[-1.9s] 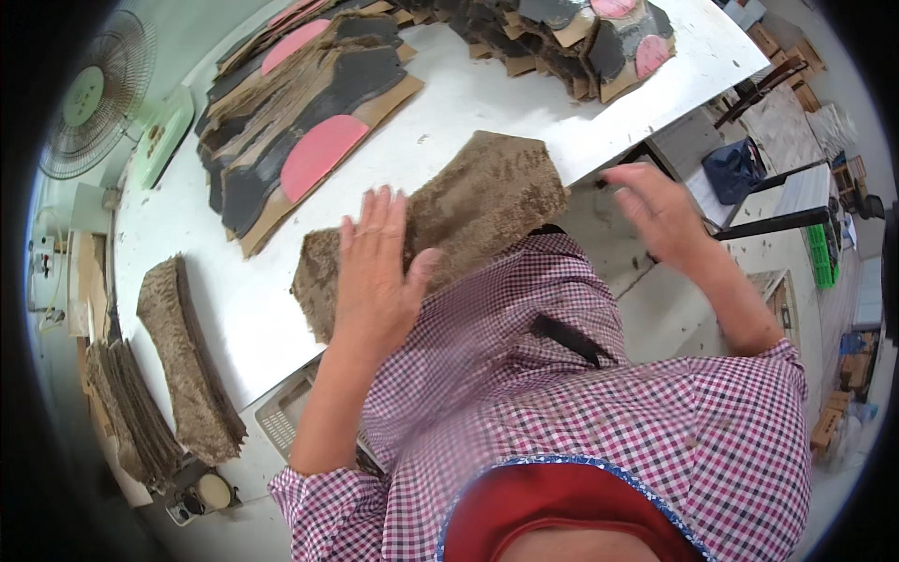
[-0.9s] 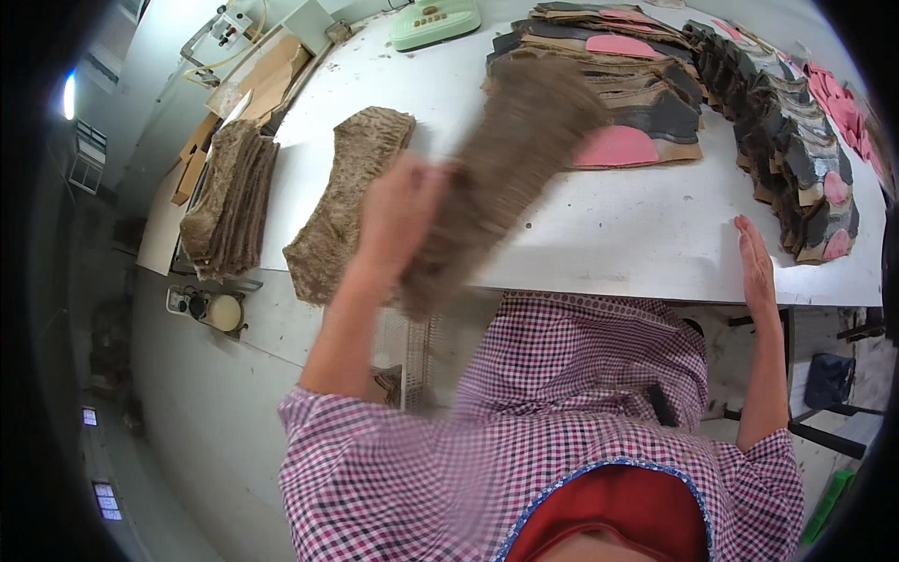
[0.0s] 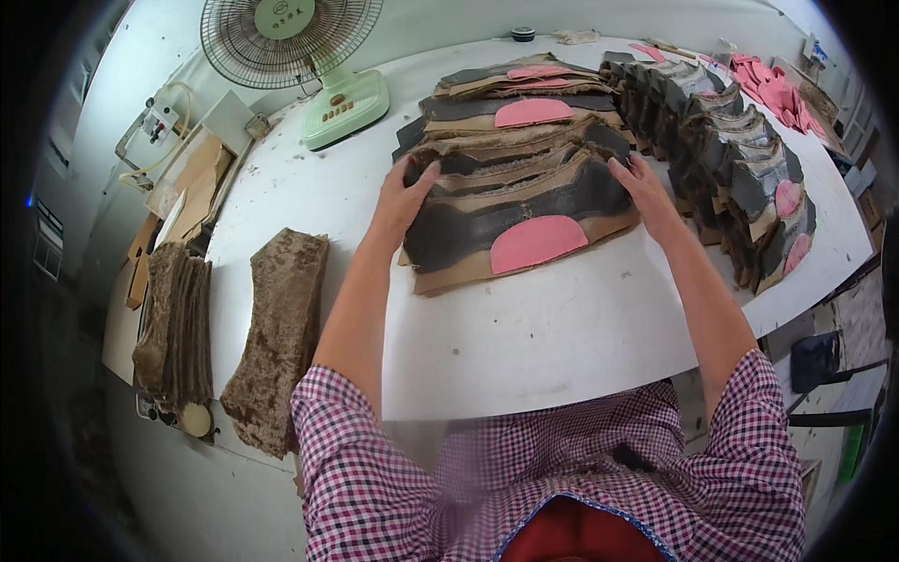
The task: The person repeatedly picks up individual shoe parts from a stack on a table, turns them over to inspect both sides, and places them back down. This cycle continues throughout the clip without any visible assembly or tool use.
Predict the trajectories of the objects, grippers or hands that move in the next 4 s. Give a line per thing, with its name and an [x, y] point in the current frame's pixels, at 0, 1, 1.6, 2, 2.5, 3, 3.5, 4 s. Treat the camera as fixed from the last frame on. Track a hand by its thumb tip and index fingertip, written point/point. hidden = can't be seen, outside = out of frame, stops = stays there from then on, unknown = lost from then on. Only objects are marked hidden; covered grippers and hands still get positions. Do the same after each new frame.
stack of grey and tan shoe parts with pink patches: [517, 200] [587, 316] stops
tan leather shoe part with grey-backed fur lining: [527, 232] [575, 328] [575, 331] [605, 343] [725, 312] [552, 337] [571, 359] [560, 367]
left hand: [441, 165]/[430, 157] [476, 272]/[457, 244] [546, 362]/[538, 356] [579, 387]/[585, 378] [547, 321]/[545, 301] [548, 363]/[572, 331] [517, 410]/[547, 365] [550, 428]/[577, 374]
right hand: [614, 161]/[619, 160] [708, 265]/[713, 244] [597, 320]/[591, 331] [589, 343]/[595, 347] [774, 365]/[760, 327] [651, 395]/[647, 336] [659, 334]/[645, 331] [610, 341]/[601, 332]

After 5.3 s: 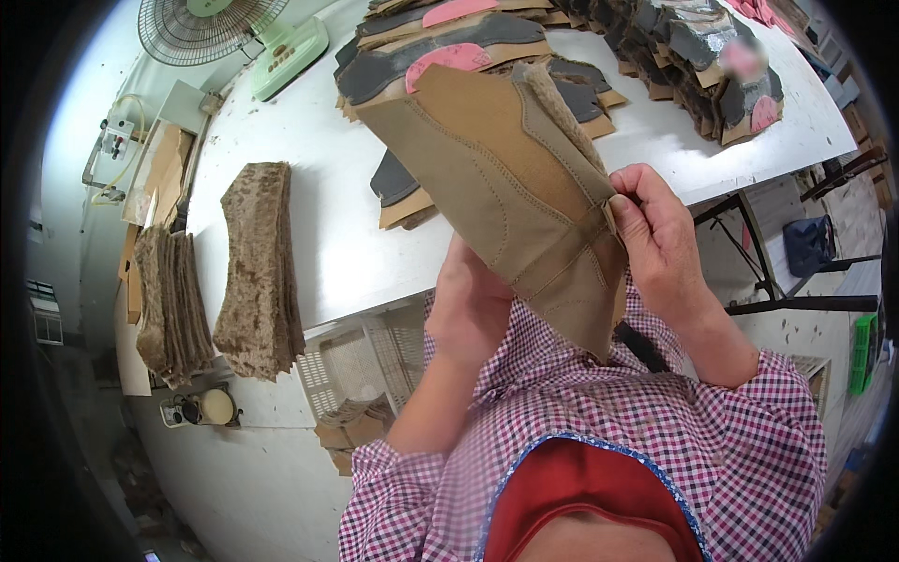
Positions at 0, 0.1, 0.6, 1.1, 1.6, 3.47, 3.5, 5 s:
tan leather shoe part with grey-backed fur lining: [523, 211] [521, 214] [517, 218] [507, 255] [522, 272] [501, 267] [500, 267] [558, 209]
left hand: [469, 264]/[501, 206] [529, 278]/[524, 233] [531, 302]/[526, 243] [440, 238]/[465, 201] [455, 291]/[491, 226] [476, 293]/[491, 236] [478, 293]/[493, 237] [584, 351]/[591, 308]
right hand: [615, 198]/[612, 197] [608, 197]/[605, 196] [597, 201]/[595, 197] [593, 273]/[600, 266] [592, 185]/[539, 186] [573, 269]/[581, 255] [572, 271]/[581, 256] [608, 100]/[581, 110]

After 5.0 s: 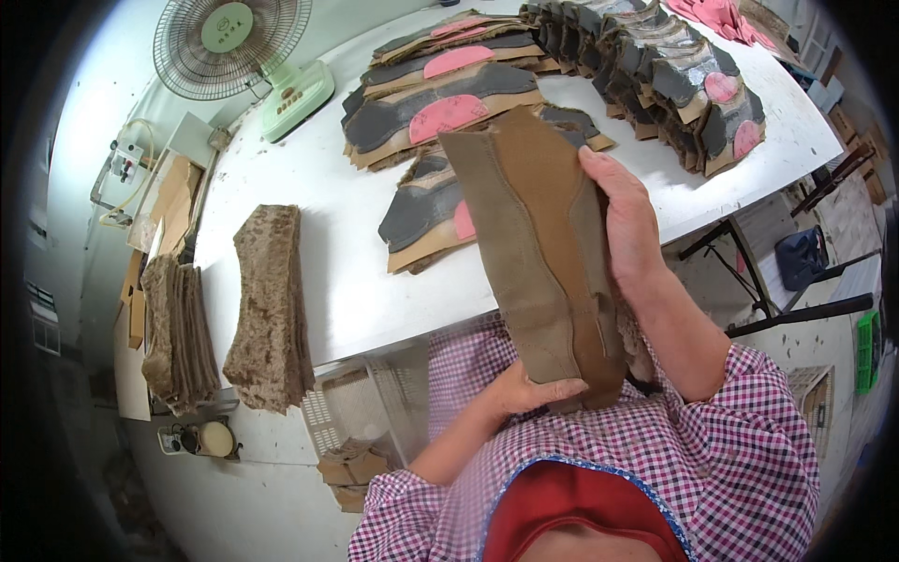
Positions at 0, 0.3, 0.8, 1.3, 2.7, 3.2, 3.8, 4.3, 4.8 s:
tan leather shoe part with grey-backed fur lining: [551, 253] [517, 257] [525, 274] [486, 274] [478, 240] [487, 234] [505, 225] [551, 228] [569, 185]
left hand: [579, 381]/[586, 341] [542, 360]/[548, 310] [537, 367]/[540, 298] [508, 345]/[507, 288] [547, 319]/[532, 293] [558, 334]/[543, 302] [581, 339]/[568, 311] unknown
right hand: [592, 150]/[568, 161] [622, 314]/[584, 276] [566, 236]/[563, 237] [610, 294]/[613, 275] [587, 317]/[596, 304] [583, 299]/[587, 291] [593, 273]/[595, 269] [619, 181]/[608, 178] [649, 122]/[618, 135]

